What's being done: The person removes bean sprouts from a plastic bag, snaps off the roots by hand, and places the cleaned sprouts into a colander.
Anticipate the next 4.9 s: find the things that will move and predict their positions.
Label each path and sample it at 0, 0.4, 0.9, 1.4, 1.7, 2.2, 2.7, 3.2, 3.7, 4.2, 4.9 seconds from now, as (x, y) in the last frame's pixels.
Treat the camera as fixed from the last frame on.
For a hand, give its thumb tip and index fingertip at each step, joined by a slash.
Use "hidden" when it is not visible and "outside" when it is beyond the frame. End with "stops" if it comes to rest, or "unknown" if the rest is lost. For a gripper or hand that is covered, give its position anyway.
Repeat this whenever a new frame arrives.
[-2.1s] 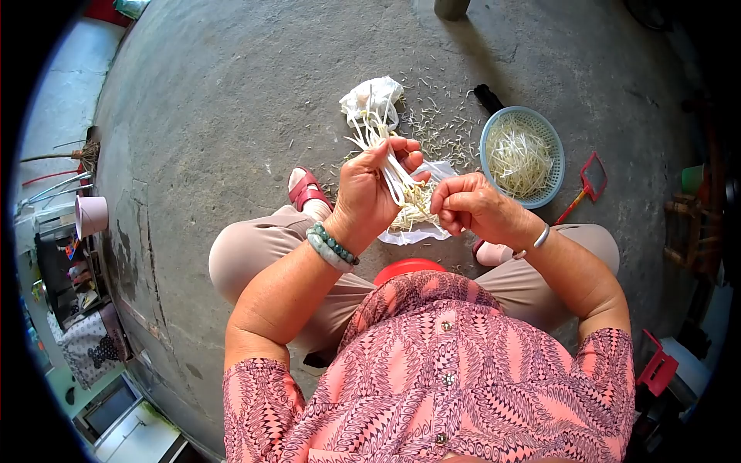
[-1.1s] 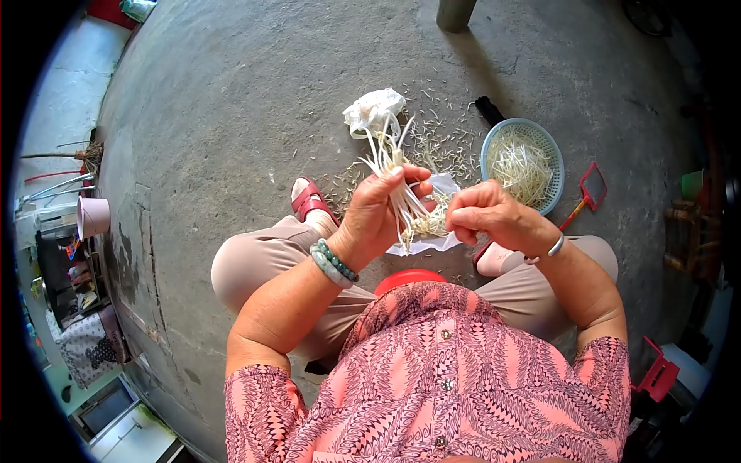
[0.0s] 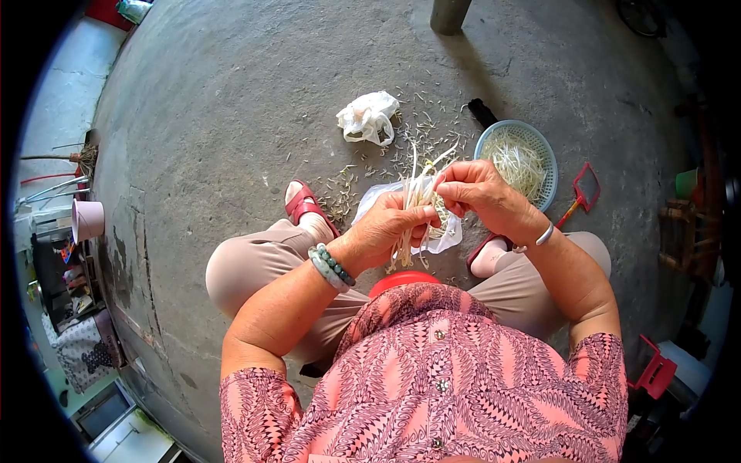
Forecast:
bunch of bean sprouts: (412, 203) (407, 198) (389, 185) (397, 180) (401, 178) (394, 170) (394, 168) (388, 166) (389, 159) (391, 163) (406, 185)
left hand: (434, 210)/(437, 214) (423, 197)/(429, 207) (404, 179)/(415, 178) (404, 169)/(422, 165) (399, 163)/(421, 158) (385, 152)/(410, 148) (384, 155)/(408, 149) (383, 152)/(402, 149) (385, 144)/(399, 140) (379, 147)/(396, 143) (412, 183)/(428, 185)
right hand: (442, 185)/(439, 195) (447, 184)/(450, 183) (459, 194)/(449, 199) (457, 189)/(451, 206) (449, 200)/(436, 209) (436, 217)/(429, 214) (439, 216)/(432, 211) (438, 218)/(427, 207) (435, 191)/(435, 185) (444, 194)/(445, 190) (474, 173)/(464, 178)

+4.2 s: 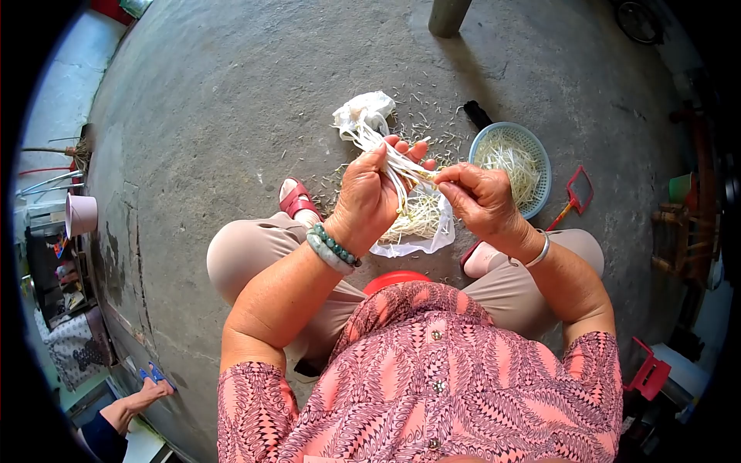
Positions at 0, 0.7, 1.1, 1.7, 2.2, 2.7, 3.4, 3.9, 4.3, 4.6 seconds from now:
bunch of bean sprouts: (389, 157) (404, 178) (414, 188) (415, 185) (404, 188) (430, 183) (486, 186) (476, 175) (459, 178) (463, 181)
left hand: (378, 141)/(394, 138) (410, 176)/(425, 179) (423, 193)/(437, 199) (430, 198)/(433, 210) (422, 200)/(419, 214) (443, 194)/(441, 207) (495, 203)/(494, 211) (485, 188)/(489, 202) (468, 187)/(473, 204) (470, 190)/(475, 207)
right hand: (441, 188)/(442, 184) (471, 167)/(461, 173) (446, 184)/(439, 186) (440, 198)/(442, 199) (430, 194)/(435, 199) (462, 163)/(462, 162) (501, 189)/(495, 188) (507, 176)/(506, 175) (487, 185)/(489, 180) (496, 174)/(496, 169)

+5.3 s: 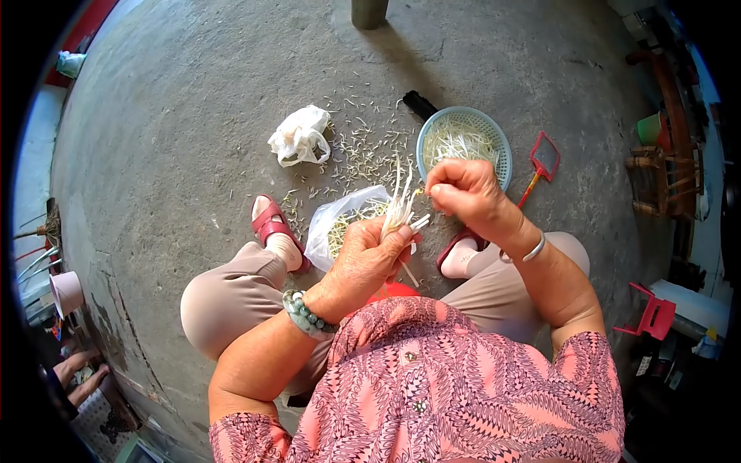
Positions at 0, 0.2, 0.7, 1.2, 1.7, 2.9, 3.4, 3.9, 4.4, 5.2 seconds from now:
bunch of bean sprouts: (397, 216) (400, 217) (401, 221) (398, 225) (338, 185) (354, 131) (362, 151) (336, 140) (384, 181) (374, 198)
left hand: (410, 228)/(422, 243) (412, 230)/(422, 243) (413, 234)/(419, 247) (417, 226)/(414, 248) (349, 187)/(358, 195) (355, 135)/(359, 146) (367, 157)/(370, 172) (350, 138)/(356, 156) (393, 192)/(390, 218) (385, 209)/(380, 229)
right hand: (433, 190)/(432, 195) (448, 181)/(440, 192) (399, 164)/(392, 145) (410, 222)/(414, 220) (557, 194)/(552, 168) (430, 253)/(428, 257) (450, 256)/(448, 258) (569, 227)/(559, 215) (446, 153)/(441, 144) (391, 180)/(390, 171)

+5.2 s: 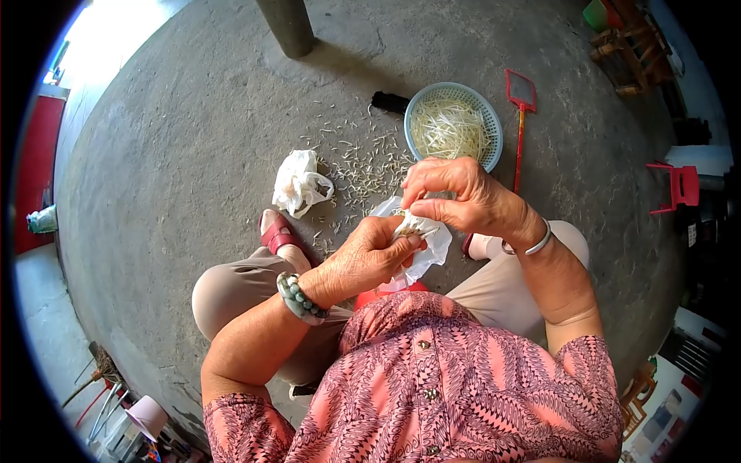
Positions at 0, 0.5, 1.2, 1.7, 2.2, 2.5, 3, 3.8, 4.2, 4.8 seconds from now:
bunch of bean sprouts: (409, 229) (409, 222) (402, 231) (403, 233) (406, 234) (403, 237) (400, 232) (393, 223) (390, 222) (387, 222)
left hand: (424, 236)/(425, 252) (420, 228)/(422, 249) (413, 243)/(416, 261) (414, 244)/(413, 262) (416, 244)/(417, 263) (416, 246)/(413, 262) (410, 238)/(414, 262) (403, 229)/(409, 249) (403, 227)/(409, 241) (402, 227)/(401, 243)
right hand: (419, 212)/(413, 204) (423, 192)/(421, 187) (416, 210)/(410, 200) (417, 215)/(418, 209) (414, 206)/(406, 198) (409, 219)/(406, 215) (416, 200)/(410, 194) (413, 196)/(411, 188) (400, 213)/(403, 208) (397, 219)/(398, 217)

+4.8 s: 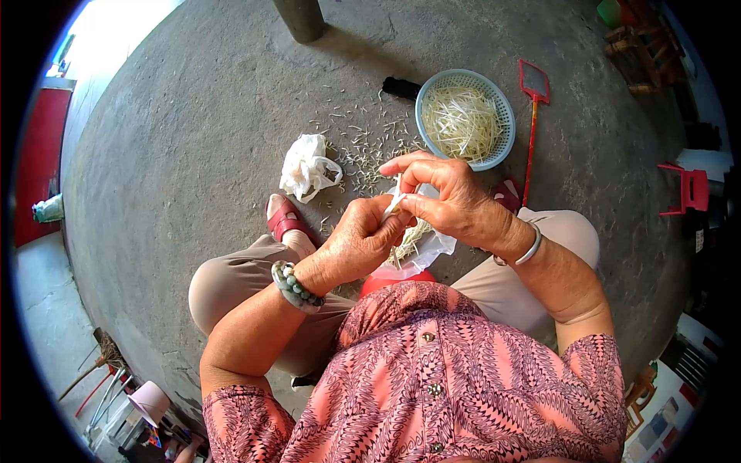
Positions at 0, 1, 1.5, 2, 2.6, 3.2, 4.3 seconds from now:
bunch of bean sprouts: (395, 205) (388, 203) (378, 200) (374, 189) (397, 190) (405, 202) (408, 214)
left hand: (411, 211)/(409, 228) (395, 207)/(414, 228) (380, 211)/(403, 225) (378, 197)/(398, 207) (405, 196)/(417, 205) (420, 212)/(425, 224) (413, 221)/(419, 242)
right hand: (406, 202)/(407, 200) (441, 141)/(435, 133) (430, 163)/(412, 159) (438, 198)/(442, 199) (442, 230)/(450, 227) (449, 213)/(458, 215) (456, 183)/(453, 181)

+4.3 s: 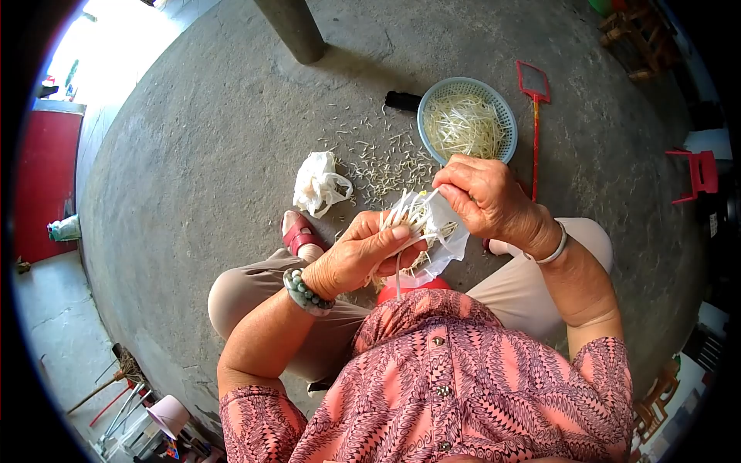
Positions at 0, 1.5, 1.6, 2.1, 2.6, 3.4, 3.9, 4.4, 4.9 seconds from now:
bunch of bean sprouts: (403, 219) (396, 213) (396, 213) (388, 215) (385, 217) (392, 213) (370, 204) (347, 187) (364, 196)
left hand: (406, 225)/(416, 245) (409, 220)/(415, 232) (409, 221)/(415, 232) (405, 226)/(410, 233) (404, 221)/(406, 233) (403, 220)/(410, 232) (377, 201)/(390, 208) (339, 169)/(369, 161) (348, 178)/(388, 159)
right hand: (448, 187)/(445, 186) (427, 194)/(436, 198) (426, 189)/(427, 181) (407, 206)/(401, 191) (404, 214)/(401, 203) (422, 212)/(414, 200) (438, 177)/(438, 182) (416, 249)/(414, 243) (454, 219)/(453, 216)

